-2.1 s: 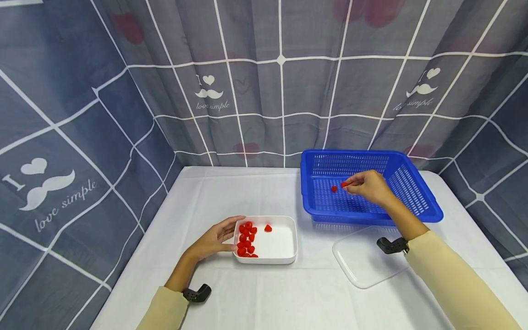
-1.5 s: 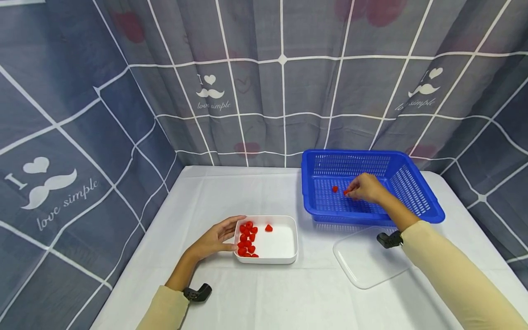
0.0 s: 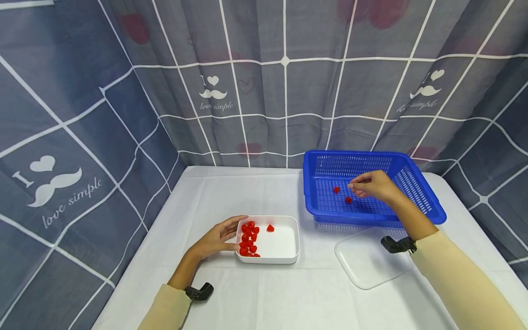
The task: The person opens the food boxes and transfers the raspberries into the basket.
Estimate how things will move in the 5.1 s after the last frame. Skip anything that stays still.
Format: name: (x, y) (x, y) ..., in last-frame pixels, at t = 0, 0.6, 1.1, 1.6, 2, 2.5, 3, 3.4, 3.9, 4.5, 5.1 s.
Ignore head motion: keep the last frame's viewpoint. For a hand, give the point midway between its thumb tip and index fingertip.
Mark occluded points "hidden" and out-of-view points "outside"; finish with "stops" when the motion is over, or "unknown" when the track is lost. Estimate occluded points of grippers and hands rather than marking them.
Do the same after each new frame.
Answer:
right hand: (350, 186) (338, 187) (306, 211) (282, 227) (266, 237) (257, 242) (249, 245) stops

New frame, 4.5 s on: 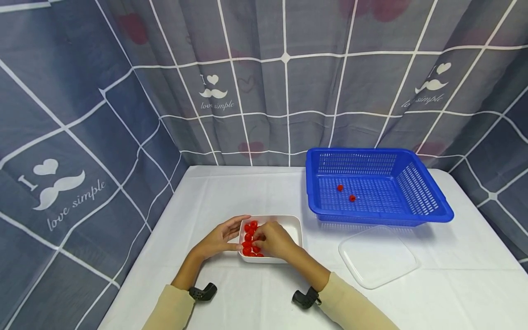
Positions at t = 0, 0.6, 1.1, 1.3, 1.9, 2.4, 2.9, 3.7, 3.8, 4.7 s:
red raspberry: hidden (256, 240) (258, 220) (264, 211) (285, 195) (312, 186) (331, 182) (349, 184) (350, 186) (341, 199)
right hand: (251, 246) (252, 243) (259, 224) (262, 216) (285, 197) (313, 190) (330, 185) (352, 188) (351, 189) (343, 202)

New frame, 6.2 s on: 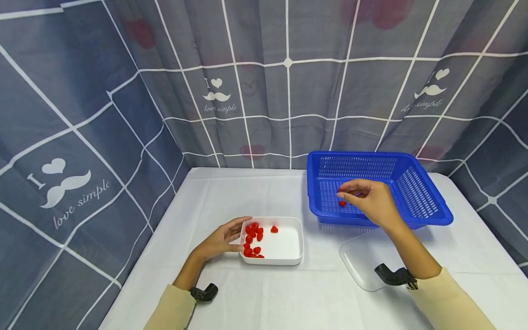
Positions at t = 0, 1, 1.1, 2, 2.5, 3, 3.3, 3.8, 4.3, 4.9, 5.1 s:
red raspberry: (257, 250) (257, 250) (257, 250) (257, 250) (257, 250) (257, 250) (258, 250) (258, 247) (259, 241) (265, 230) (271, 223)
right hand: (340, 193) (275, 239) (270, 242) (257, 250) (257, 252) (258, 252) (260, 254) (259, 253) (259, 247) (266, 234) (271, 229)

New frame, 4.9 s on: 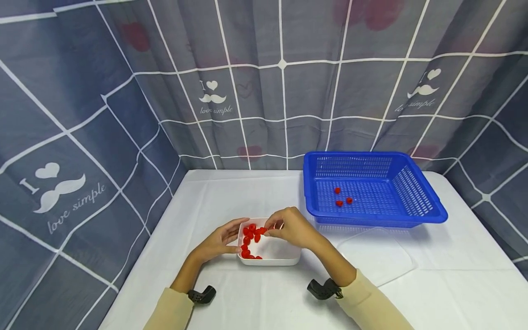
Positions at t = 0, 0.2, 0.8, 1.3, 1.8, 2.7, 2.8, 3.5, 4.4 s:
red raspberry: (262, 231) (268, 224) (293, 208) (326, 197) (353, 190) (364, 194) (364, 195) (366, 208) (366, 208)
right hand: (263, 235) (268, 229) (294, 213) (329, 202) (358, 194) (368, 199) (368, 199) (369, 200) (341, 198)

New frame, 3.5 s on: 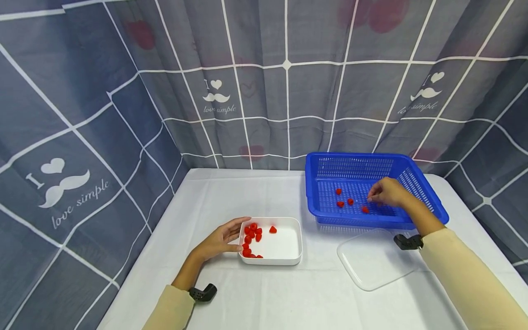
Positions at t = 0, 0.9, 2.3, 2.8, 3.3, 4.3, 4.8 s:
right hand: (371, 201) (344, 199) (257, 238) (248, 242) stops

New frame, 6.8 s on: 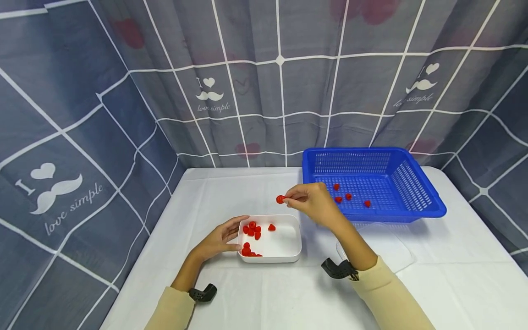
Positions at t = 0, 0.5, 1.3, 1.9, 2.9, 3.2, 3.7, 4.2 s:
red raspberry: (280, 199) (316, 190) (357, 188) (364, 191) (364, 196) stops
right hand: (284, 203) (321, 193) (364, 190) (370, 191) (371, 187) (371, 182) (347, 192) (311, 210)

